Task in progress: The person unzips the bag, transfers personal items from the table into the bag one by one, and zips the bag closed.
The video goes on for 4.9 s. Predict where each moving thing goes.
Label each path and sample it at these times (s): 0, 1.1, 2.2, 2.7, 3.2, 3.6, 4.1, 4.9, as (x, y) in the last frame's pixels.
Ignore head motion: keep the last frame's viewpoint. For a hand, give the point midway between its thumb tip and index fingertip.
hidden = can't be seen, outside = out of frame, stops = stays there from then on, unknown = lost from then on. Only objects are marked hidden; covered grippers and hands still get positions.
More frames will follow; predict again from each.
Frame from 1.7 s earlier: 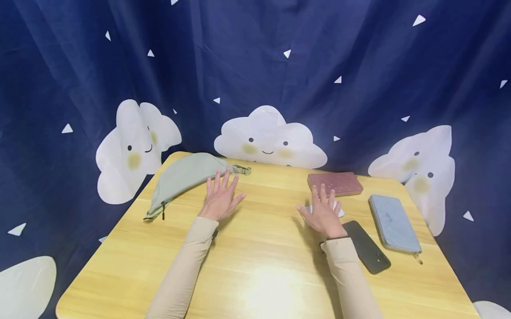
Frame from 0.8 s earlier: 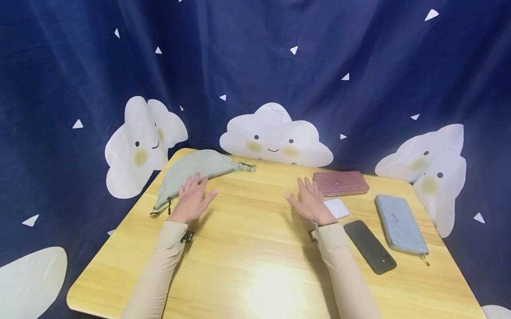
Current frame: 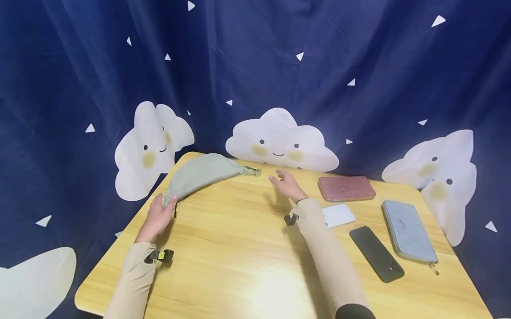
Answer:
pale green waist bag: (201, 173) (203, 172) (202, 172) (201, 174) (205, 176) (209, 178) (220, 179) (235, 182)
left hand: (164, 194) (162, 199) (161, 200) (160, 201) (163, 201) (168, 201) (177, 202) (190, 205)
right hand: (272, 173) (254, 164) (246, 168) (246, 174) (253, 174) (257, 176) (268, 178) (283, 181)

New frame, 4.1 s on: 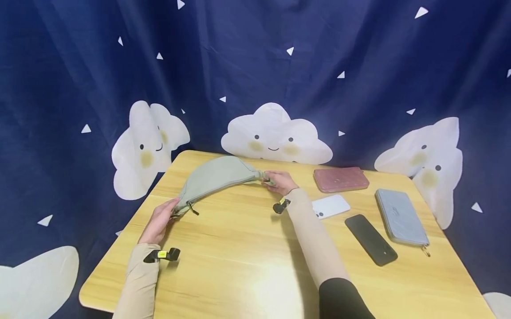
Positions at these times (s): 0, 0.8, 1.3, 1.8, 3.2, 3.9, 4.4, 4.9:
pale green waist bag: (217, 175) (231, 177) (242, 177) (243, 177) (247, 176) stops
left hand: (175, 199) (189, 201) (201, 199) (208, 201) stops
right hand: (264, 173) (278, 175) (288, 177) (293, 178) (243, 189) (226, 208) (219, 211) (219, 213)

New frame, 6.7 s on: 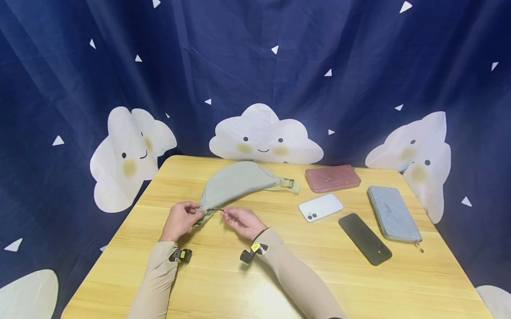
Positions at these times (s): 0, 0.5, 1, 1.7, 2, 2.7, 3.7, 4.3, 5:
right hand: (222, 211) (224, 210) (227, 208) (230, 205) (231, 204) (234, 203) (239, 199) (241, 198) (245, 195)

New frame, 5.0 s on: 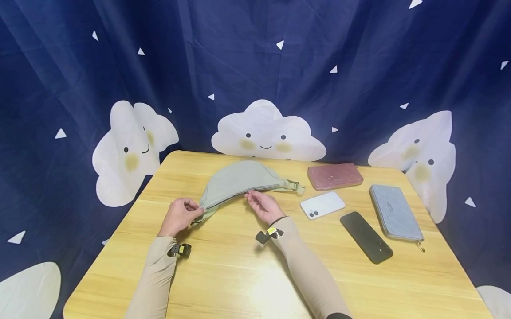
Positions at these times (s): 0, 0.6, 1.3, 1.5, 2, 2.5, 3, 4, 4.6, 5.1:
right hand: (247, 192) (249, 191) (253, 190) (254, 189) (258, 188) (262, 187) (266, 186) (273, 184) (278, 182) (280, 182)

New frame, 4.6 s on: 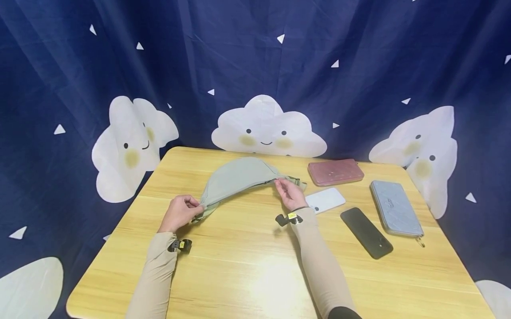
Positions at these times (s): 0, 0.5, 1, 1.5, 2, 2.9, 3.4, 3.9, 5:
left hand: (199, 209) (199, 209) (199, 209) (199, 210) (198, 210) (204, 219) (228, 201) (225, 200) (230, 194)
right hand: (278, 178) (281, 178) (285, 177) (289, 176) (293, 175) (293, 176) (291, 175) (289, 174) (287, 174)

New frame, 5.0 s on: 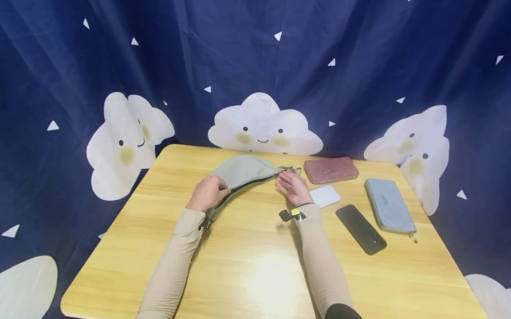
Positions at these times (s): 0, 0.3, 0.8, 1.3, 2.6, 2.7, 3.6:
right hand: (284, 172) (300, 173) (355, 166) (401, 178) (414, 213) (413, 213) (400, 220)

